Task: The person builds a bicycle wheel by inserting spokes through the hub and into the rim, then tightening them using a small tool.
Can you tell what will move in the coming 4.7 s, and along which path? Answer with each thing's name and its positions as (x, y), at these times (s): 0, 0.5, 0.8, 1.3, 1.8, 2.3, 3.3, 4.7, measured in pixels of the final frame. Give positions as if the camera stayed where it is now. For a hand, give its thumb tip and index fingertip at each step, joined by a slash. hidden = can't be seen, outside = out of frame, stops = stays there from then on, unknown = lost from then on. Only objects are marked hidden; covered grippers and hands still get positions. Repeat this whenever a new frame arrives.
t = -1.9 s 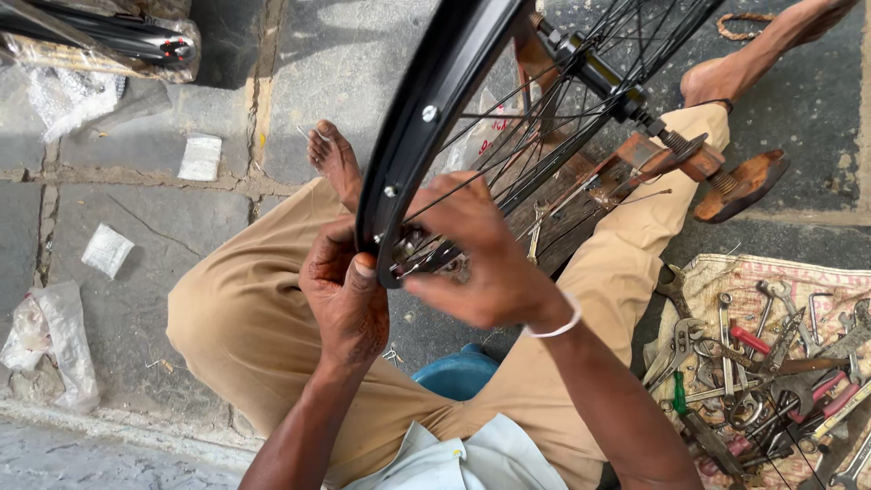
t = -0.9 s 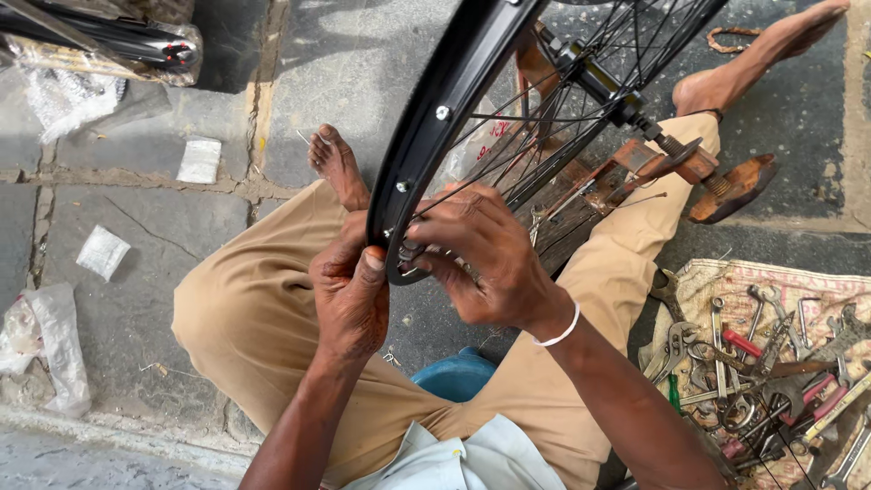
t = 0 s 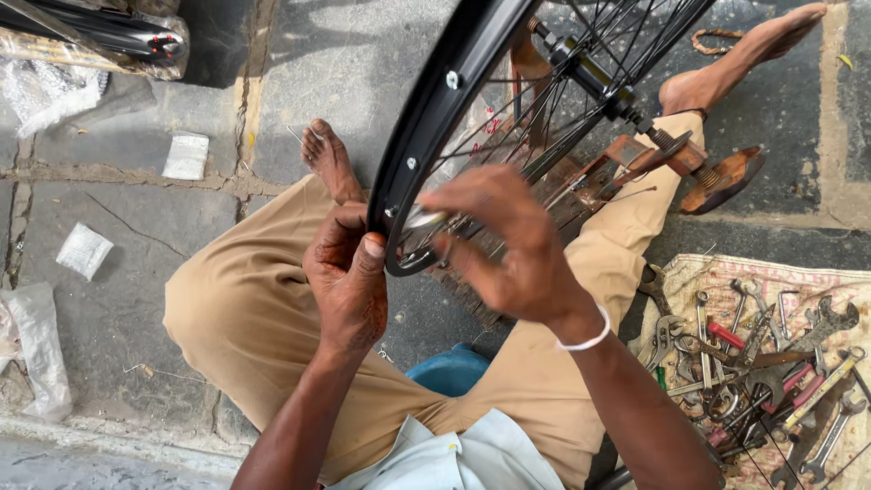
left hand: (374, 241)/(382, 225) (375, 244)/(384, 231) (386, 254)/(391, 238) (376, 244)/(385, 220) (376, 242)/(386, 216) (376, 242)/(387, 219) (370, 238)/(382, 213) (377, 242)/(377, 188)
right hand: (438, 245)/(432, 205) (414, 208)/(425, 203) (421, 230)/(423, 218) (436, 256)/(441, 226) (432, 277)/(423, 234) (421, 234)/(414, 200) (434, 250)/(437, 224) (415, 239)/(428, 218)

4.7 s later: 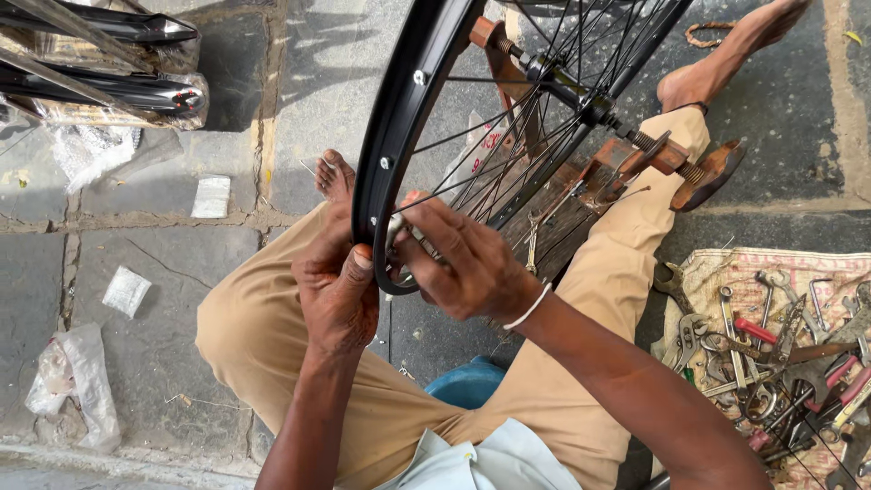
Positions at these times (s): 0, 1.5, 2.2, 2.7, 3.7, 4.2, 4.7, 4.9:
black spoked bicycle wheel: (528, 102) (511, 96) (515, 102) (517, 98) (523, 108) (529, 101) (501, 84) (499, 81)
small round metal spoke wrench: (399, 231) (388, 224) (394, 230) (399, 227) (401, 227) (413, 205) (402, 219) (407, 215)
left hand: (361, 255)/(362, 207) (353, 244)/(363, 216) (357, 244)/(362, 215) (354, 242)/(363, 226) (365, 234)/(381, 208) (377, 214)/(397, 197) (362, 228)/(387, 202) (367, 215)/(387, 197)
right hand: (400, 251)/(407, 230) (383, 243)/(402, 219) (392, 251)/(400, 229) (415, 271)/(402, 210) (395, 237)/(413, 225) (409, 206)/(425, 184) (393, 222)/(406, 205) (397, 244)/(407, 236)

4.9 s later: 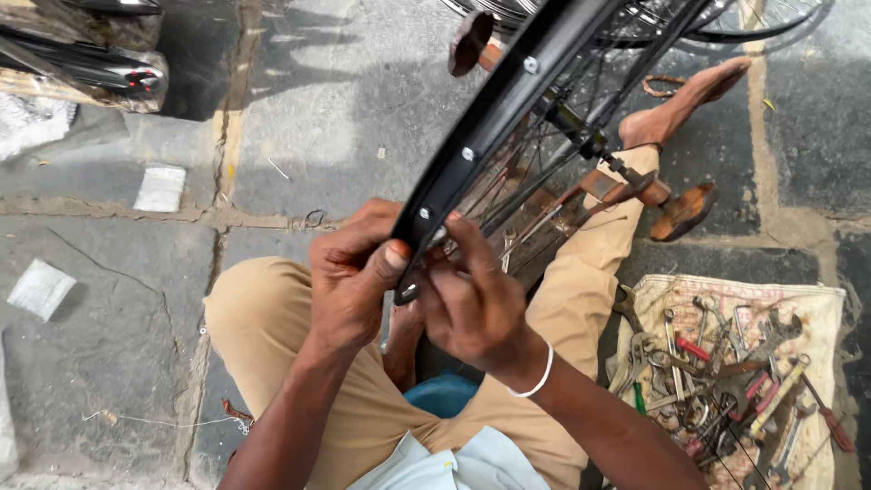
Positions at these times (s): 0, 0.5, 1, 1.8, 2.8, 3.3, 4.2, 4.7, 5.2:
black spoked bicycle wheel: (544, 129) (548, 142) (550, 153) (535, 138) (530, 146) (531, 145) (544, 149) (549, 149) (542, 137)
small round metal spoke wrench: (438, 241) (438, 250) (435, 245) (414, 266) (405, 260) (403, 255) (414, 266) (415, 249) (416, 249)
left hand: (404, 239)/(416, 221) (397, 249)/(404, 238) (404, 246)/(415, 229) (368, 270)/(379, 250) (354, 281)/(354, 256) (355, 275)/(360, 244) (364, 273)/(370, 253) (376, 271)/(368, 237) (367, 260)/(371, 248)
right hand: (421, 267)/(442, 262) (425, 266)/(430, 229) (425, 273)/(443, 269) (412, 281)/(405, 255) (411, 265)/(410, 249) (408, 260)/(410, 221) (423, 295)/(438, 269) (410, 278)/(423, 248) (430, 277)/(412, 234)

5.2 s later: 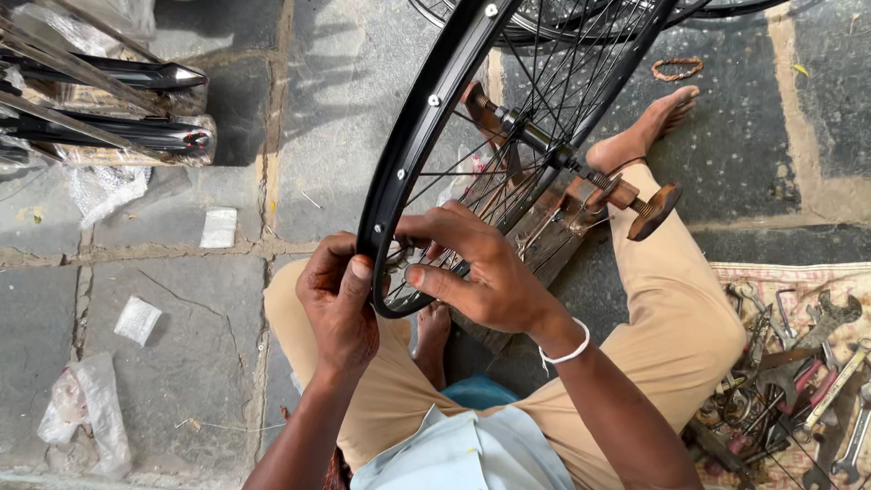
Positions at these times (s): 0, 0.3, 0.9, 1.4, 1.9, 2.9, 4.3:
small round metal spoke wrench: (400, 253) (396, 259) (439, 224) (411, 258) (418, 257) (411, 261) (404, 249)
left hand: (361, 266)/(369, 257) (365, 262)/(380, 254) (369, 263)/(372, 248) (373, 269)/(385, 249) (375, 266)/(385, 248) (375, 268)/(387, 246) (357, 259)/(362, 222)
right hand: (413, 277)/(397, 240) (406, 276)/(409, 261) (424, 243)/(440, 204) (410, 258)/(409, 243) (408, 267)/(423, 234) (408, 263)/(405, 234) (405, 252)/(425, 248)

